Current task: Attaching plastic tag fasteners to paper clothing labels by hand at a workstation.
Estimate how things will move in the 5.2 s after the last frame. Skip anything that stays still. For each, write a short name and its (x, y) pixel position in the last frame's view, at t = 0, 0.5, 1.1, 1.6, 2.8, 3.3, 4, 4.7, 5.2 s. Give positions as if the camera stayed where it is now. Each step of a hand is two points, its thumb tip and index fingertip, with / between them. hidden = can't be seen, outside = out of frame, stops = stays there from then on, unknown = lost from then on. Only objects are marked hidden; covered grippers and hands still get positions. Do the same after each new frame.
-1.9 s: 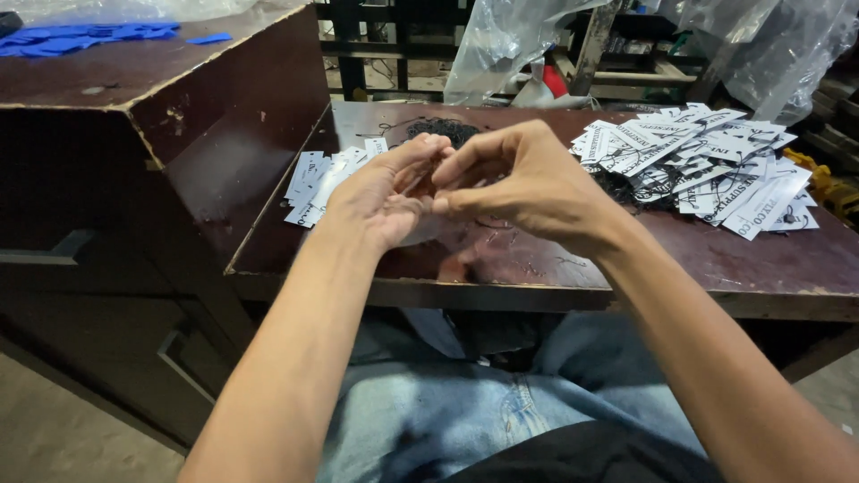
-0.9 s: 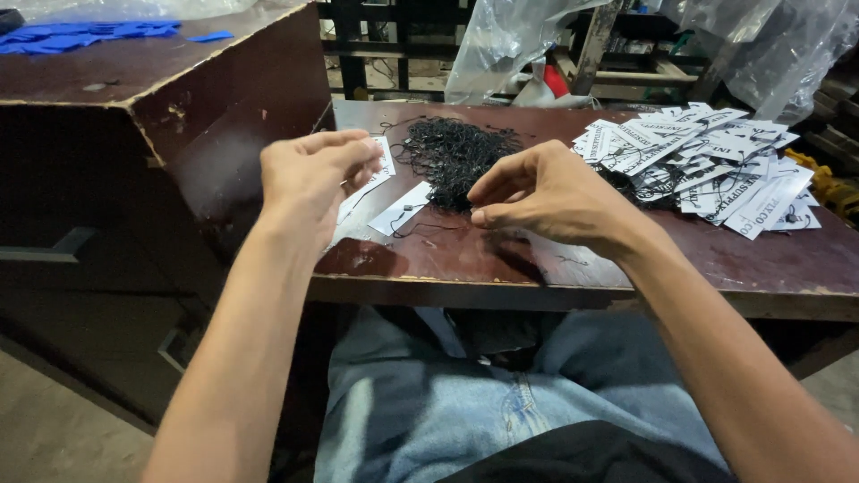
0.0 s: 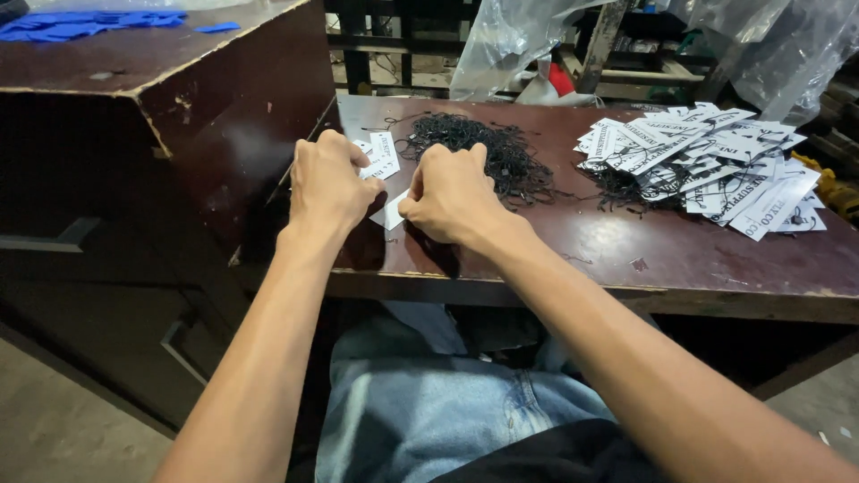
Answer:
white printed paper label: hidden hidden (389, 171) (434, 162) (475, 178) (479, 182) (484, 185) (476, 211) (464, 216)
black string tag fastener: hidden hidden (482, 197) (491, 199) (507, 186) (507, 183) hidden hidden (490, 176)
left hand: (365, 183)/(362, 161) (366, 172)/(373, 171) (377, 178)/(381, 169) (430, 171)/(450, 155) (483, 184)/(490, 162) (485, 192)/(494, 168) (493, 167)/(505, 157) (488, 164)/(499, 169) (463, 161)/(470, 166)
right hand: (412, 202)/(413, 212) (429, 180)/(428, 182) (469, 184)/(473, 172) (492, 182)/(502, 150) (504, 172)/(552, 141) (506, 171)/(551, 143) (507, 170)/(537, 151) (504, 168)/(531, 153) (502, 187)/(491, 167)

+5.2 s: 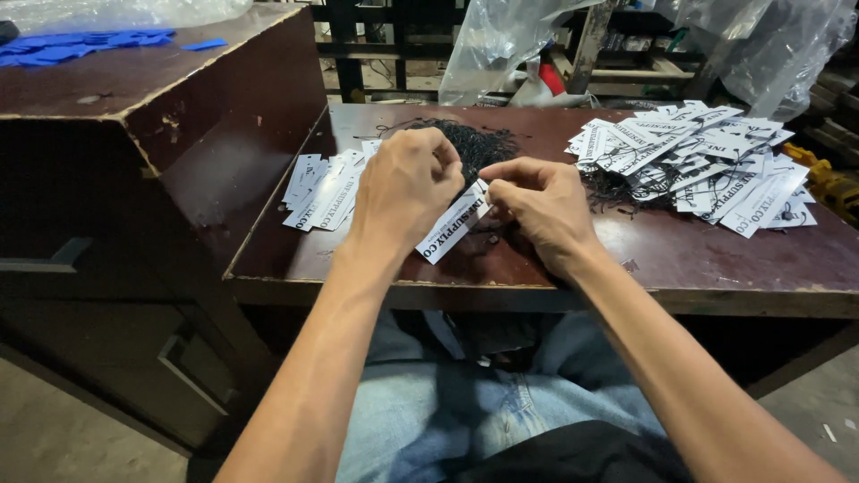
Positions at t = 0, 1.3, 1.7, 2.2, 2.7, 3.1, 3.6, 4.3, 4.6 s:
white printed paper label: (454, 221) (494, 175) (503, 169) (509, 159) (595, 125) (633, 141) (646, 132) stops
black string tag fastener: (476, 181) (531, 164) (540, 163) (535, 158) hidden hidden hidden hidden hidden
black string tag fastener: hidden hidden hidden hidden hidden hidden hidden (491, 193) (491, 162)
left hand: (450, 167)/(457, 172) (365, 157)/(371, 155) (360, 174)/(366, 171) (385, 185)/(390, 176) (383, 184)/(383, 184) (379, 185)/(381, 185) (380, 186)/(382, 186) (373, 185)/(382, 184) (383, 185)/(393, 183)
right hand: (490, 191)/(479, 172) (539, 165)/(537, 160) (548, 162)/(544, 146) (553, 166)/(553, 155) (622, 141)/(628, 141) (650, 158)/(659, 156) (626, 147)/(636, 150) (492, 185)/(491, 184) (497, 158)/(492, 158)

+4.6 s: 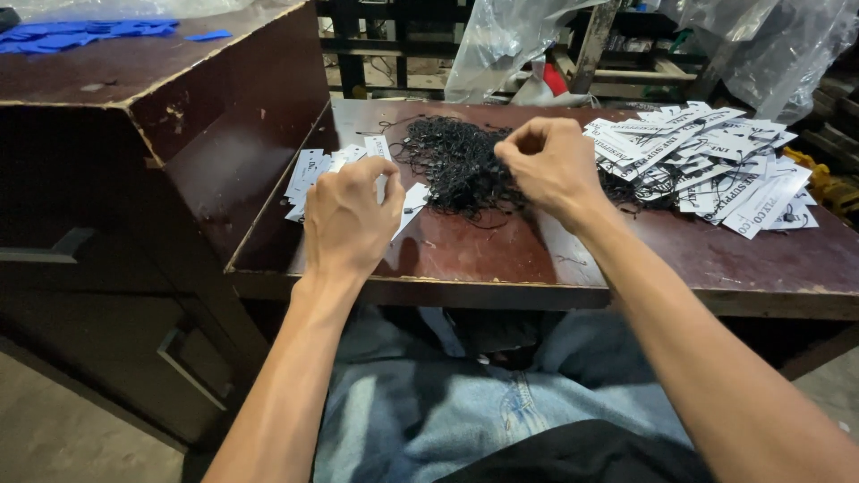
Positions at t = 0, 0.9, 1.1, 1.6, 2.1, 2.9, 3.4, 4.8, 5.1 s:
white printed paper label: hidden hidden hidden hidden hidden hidden hidden (392, 141) (417, 123)
black string tag fastener: (495, 158) (461, 136) (463, 136) (460, 140) (492, 137) (529, 141) (535, 168) stops
left hand: (387, 179)/(398, 178) (482, 146)/(479, 122) (466, 136)/(466, 133) (430, 109)/(429, 104) (403, 144)/(401, 131) (372, 163)/(375, 143) (381, 170)/(378, 153) (409, 129)/(405, 124) (418, 120)/(422, 110)
right hand: (501, 154)/(497, 154) (464, 124)/(461, 134) (467, 130)/(469, 134) (488, 182)/(487, 173) (513, 143)/(513, 128) (535, 142)/(541, 131) (534, 157)/(538, 152) stops

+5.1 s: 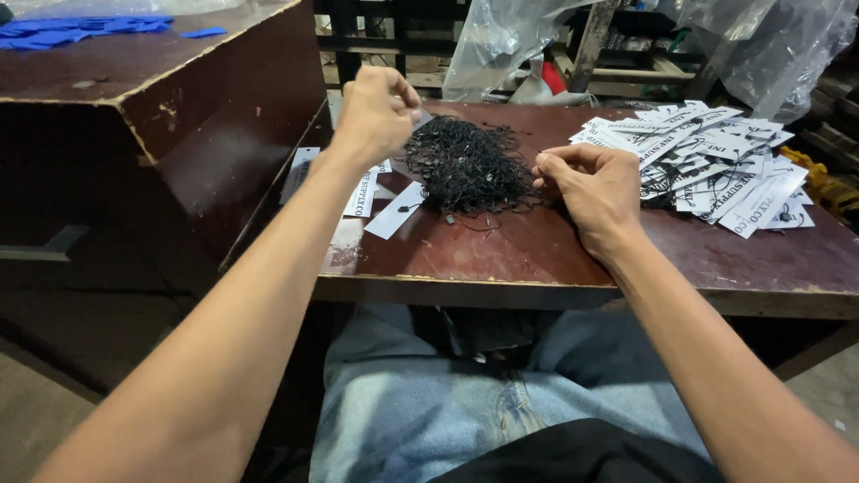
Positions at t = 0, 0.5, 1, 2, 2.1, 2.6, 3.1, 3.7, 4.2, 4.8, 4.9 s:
white printed paper label: (413, 122) (394, 120) (444, 160) (473, 186) (473, 186) (475, 186) (477, 191) (482, 199) (493, 164) (478, 166) (476, 166)
black string tag fastener: (534, 168) (533, 166) (529, 170) hidden hidden hidden hidden (497, 159) (504, 162) (488, 156) (487, 158)
left hand: (415, 119)/(419, 109) (403, 93)/(400, 85) (445, 118)/(441, 113) (488, 157)/(483, 141) (487, 156)/(484, 141) (486, 157)/(483, 144) (487, 156)/(490, 143) (495, 164)/(501, 150) (499, 163)/(503, 162) (442, 141)/(450, 141) (435, 140)/(442, 139)
right hand: (536, 158)/(535, 157) (536, 158)/(534, 158) (529, 163)/(532, 155) (493, 169)/(490, 159) (493, 170)/(489, 158) (496, 167)/(491, 156) (507, 155)/(497, 154) (500, 164)/(494, 158) (503, 164)/(499, 162) (515, 160)/(515, 154) (518, 157)/(520, 154)

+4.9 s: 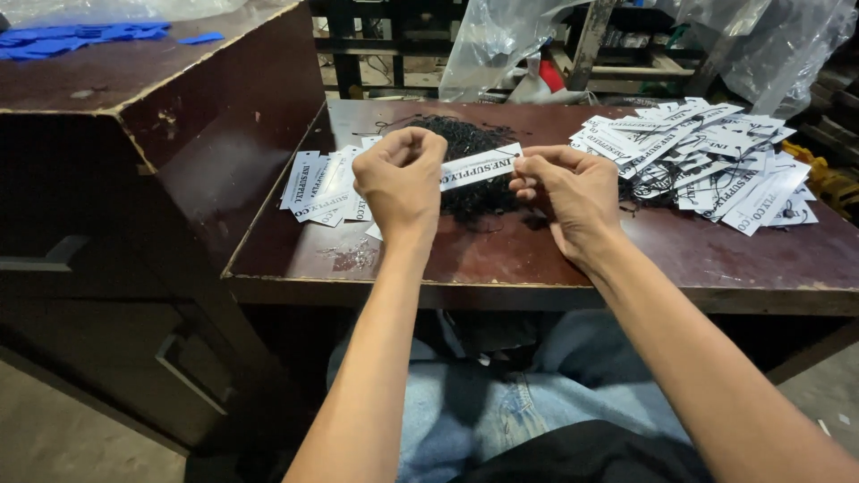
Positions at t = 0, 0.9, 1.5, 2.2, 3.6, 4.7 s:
white printed paper label: (478, 168) (486, 158) (502, 142) (652, 108) hidden hidden
black string tag fastener: (489, 160) (508, 157) (516, 142) hidden hidden hidden
left hand: (436, 142)/(443, 142) (376, 141)/(375, 139) (386, 158)/(380, 153) (387, 164)/(391, 150) (352, 170)/(333, 150) (431, 174)/(430, 172)
right hand: (520, 158)/(521, 155) (528, 157)/(528, 157) (541, 150)/(543, 151) (661, 146)/(665, 142) (542, 175)/(542, 170) (540, 176)/(542, 169)

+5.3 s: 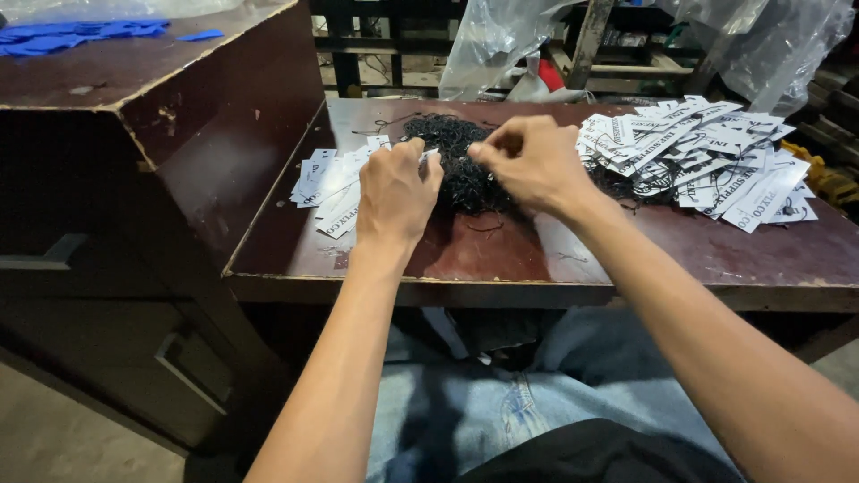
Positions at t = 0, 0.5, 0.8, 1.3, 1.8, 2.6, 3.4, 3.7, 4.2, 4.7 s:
white printed paper label: (427, 161) (426, 162) (432, 155) (455, 133) (458, 144) (397, 133) (481, 152) (478, 169) (464, 207) (437, 172)
black string tag fastener: hidden (490, 162) (475, 181) (494, 161) (492, 168) (517, 156) (523, 151) (548, 145) (552, 166) (560, 170)
left hand: (435, 159)/(431, 164) (430, 162)/(426, 158) (426, 168)/(430, 163) (453, 147)/(467, 134) (460, 160)/(469, 141) (393, 144)/(402, 139) (519, 174)/(513, 153) (506, 205)/(507, 179) (470, 247)/(477, 237) (454, 205)/(455, 198)
right hand: (474, 157)/(480, 157) (486, 157)/(486, 153) (474, 180)/(475, 173) (492, 156)/(492, 139) (485, 166)/(493, 153) (517, 151)/(524, 144) (533, 131)/(535, 127) (550, 124)/(554, 118) (562, 150)/(568, 141) (565, 159)/(573, 152)

